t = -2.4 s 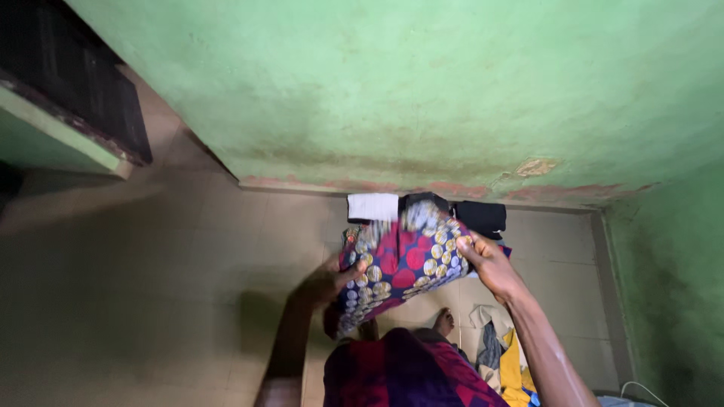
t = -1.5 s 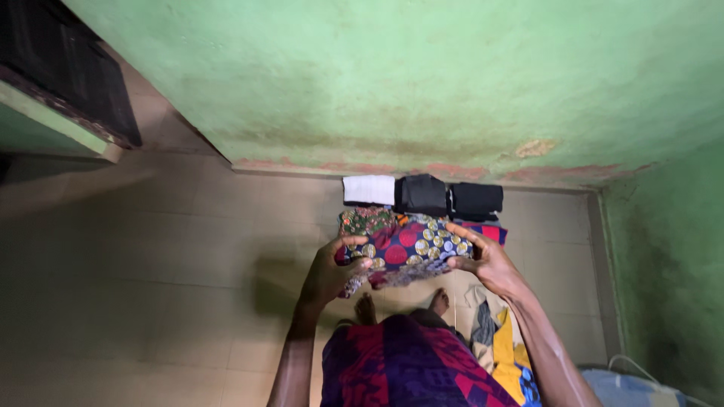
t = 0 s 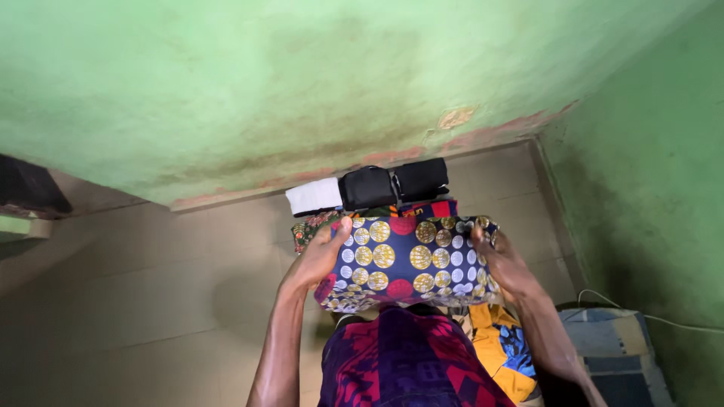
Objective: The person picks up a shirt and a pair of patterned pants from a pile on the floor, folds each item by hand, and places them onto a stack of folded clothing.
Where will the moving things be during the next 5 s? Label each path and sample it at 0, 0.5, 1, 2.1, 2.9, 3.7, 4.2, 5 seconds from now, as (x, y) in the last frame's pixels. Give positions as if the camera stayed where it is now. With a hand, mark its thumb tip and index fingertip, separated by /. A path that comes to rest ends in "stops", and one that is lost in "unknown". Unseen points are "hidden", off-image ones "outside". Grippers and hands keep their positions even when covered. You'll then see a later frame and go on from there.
navy pants with red, gold and white circles: (405, 262) (431, 261) (435, 259) (392, 270) (376, 303) (421, 284) (461, 285) (455, 282)
left hand: (349, 220)/(359, 228) (384, 255)/(397, 259) (393, 279)/(405, 276) (295, 276)/(296, 248) (275, 295)/(292, 279) (341, 275)/(353, 263) (405, 293)/(408, 281) (391, 290)/(398, 271)
right hand: (473, 239)/(467, 231) (488, 225)/(472, 232) (502, 240)/(501, 209) (464, 262)/(460, 239) (470, 268)/(450, 256) (512, 255)/(497, 242) (532, 278)/(543, 237) (541, 282)/(525, 256)

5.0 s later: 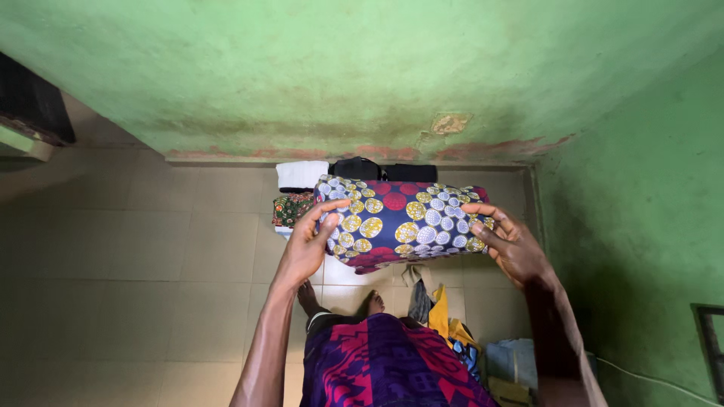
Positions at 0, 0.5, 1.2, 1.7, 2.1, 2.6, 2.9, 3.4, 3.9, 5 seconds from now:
navy pants with red, gold and white circles: (400, 222) (395, 227) (405, 233) (419, 253) (389, 254) (415, 244) (404, 254) (400, 255) (410, 262) (409, 264)
left hand: (342, 219)/(352, 205) (356, 258)/(353, 213) (337, 210)/(331, 198) (362, 171)/(366, 178) (375, 162)/(368, 152) (363, 231)/(383, 229) (374, 231)/(392, 224) (404, 241)/(403, 216) (377, 219)/(378, 211) (362, 227)/(360, 221)
right hand: (474, 229)/(465, 209) (453, 243)/(447, 209) (476, 229)/(470, 226) (543, 225)/(468, 216) (412, 247)/(404, 236) (438, 229)/(419, 224) (423, 239)/(409, 234) (431, 239)/(416, 228) (438, 240)/(415, 241) (444, 241)/(413, 246)

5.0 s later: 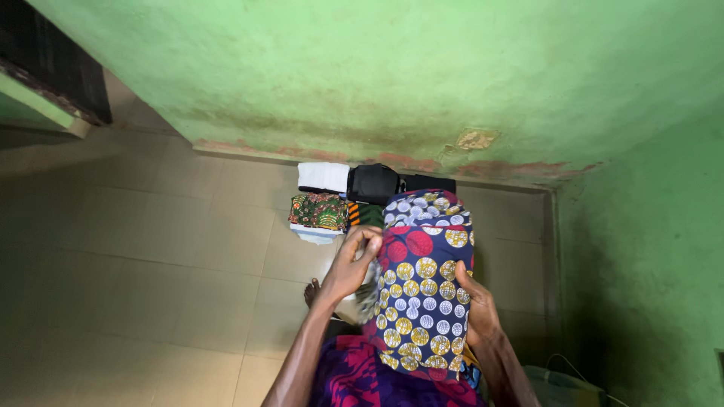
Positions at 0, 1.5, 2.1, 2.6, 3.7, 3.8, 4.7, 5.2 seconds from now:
navy pants with red, gold and white circles: (423, 283) (396, 271) (413, 280) (399, 280) (383, 303) (378, 301) (343, 302) (351, 294)
left hand: (379, 240)/(377, 235) (391, 260)/(391, 231) (373, 252)/(392, 254) (400, 295)/(395, 253) (318, 313)/(334, 273) (332, 302)/(330, 275) (298, 270)/(297, 275) (309, 256)/(309, 269)
right hand: (461, 264)/(428, 265) (423, 259)/(411, 249) (449, 257)/(416, 258) (453, 274)/(464, 249) (444, 294)/(430, 289) (445, 297)/(423, 284) (393, 289)/(389, 283) (398, 265)/(397, 266)

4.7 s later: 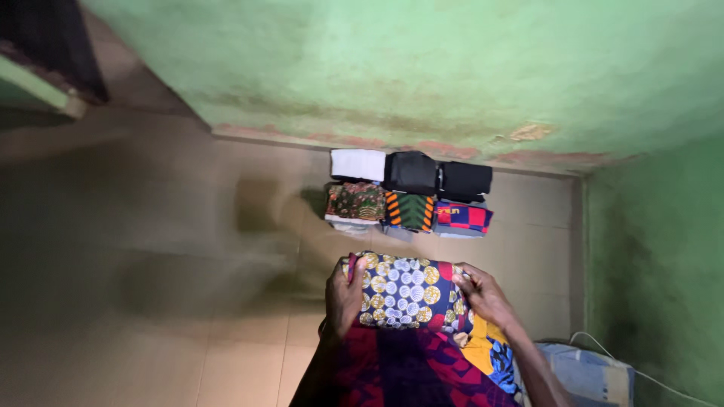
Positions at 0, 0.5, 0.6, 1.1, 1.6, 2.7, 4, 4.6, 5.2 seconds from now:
navy pants with red, gold and white circles: (405, 292) (409, 284) (415, 281) (451, 265) (474, 240) (455, 219) (407, 185) stops
left hand: (363, 260)/(359, 263) (372, 245)/(369, 257) (381, 241)/(377, 251) (430, 224)/(426, 234) (457, 200)/(444, 210) (437, 183)/(434, 193) (395, 162)/(388, 169) (398, 162)/(382, 163) (397, 158)/(388, 162)
right hand: (454, 279)/(449, 273) (461, 256)/(457, 257) (468, 254)/(464, 254) (507, 247)/(496, 250) (522, 215)/(519, 220) (494, 197)/(489, 204) (435, 170)/(433, 170) (426, 166)/(438, 166) (429, 168)/(432, 170)

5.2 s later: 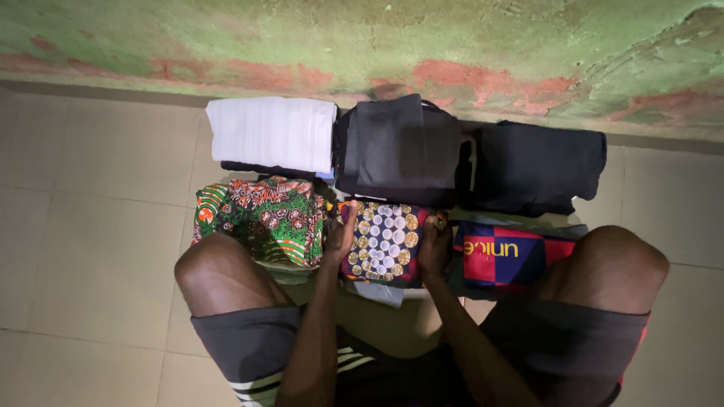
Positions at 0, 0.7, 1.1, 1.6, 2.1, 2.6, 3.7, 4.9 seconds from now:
navy pants with red, gold and white circles: (385, 242) (386, 243) (393, 238) (401, 255) (401, 255) (401, 255) (407, 262) (407, 273)
red and blue checkered Unicef jersey: (511, 258) (511, 258) (511, 258) (511, 258) (557, 273) (553, 269) (551, 281) (551, 281)
left hand: (354, 205)/(348, 208) (353, 206)/(344, 214) (370, 226)/(339, 219) (500, 261)/(481, 237) (534, 251)/(489, 226) (527, 243)/(481, 226) (367, 226)/(356, 227) (363, 259)/(351, 262)
right hand: (429, 222)/(440, 222) (432, 221)/(440, 220) (444, 227)/(442, 229) (681, 288)/(686, 276) (713, 280)/(710, 280) (709, 257)/(707, 257) (452, 240)/(466, 229) (456, 267)/(472, 260)

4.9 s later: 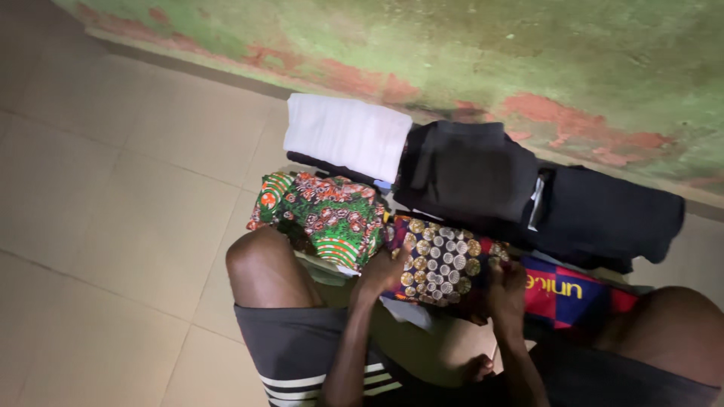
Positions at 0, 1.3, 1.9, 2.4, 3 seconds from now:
navy pants with red, gold and white circles: (443, 263) (463, 250) stops
green and orange floral garment: (321, 218) (335, 218) (332, 204) stops
left hand: (409, 242)/(389, 245) (308, 201)/(296, 184) (280, 196)/(245, 175) (480, 254)/(456, 222) outside/(608, 318)
right hand: (495, 265)/(508, 262) (377, 206)/(366, 217) (405, 251)/(411, 240) (497, 263)/(536, 237) outside

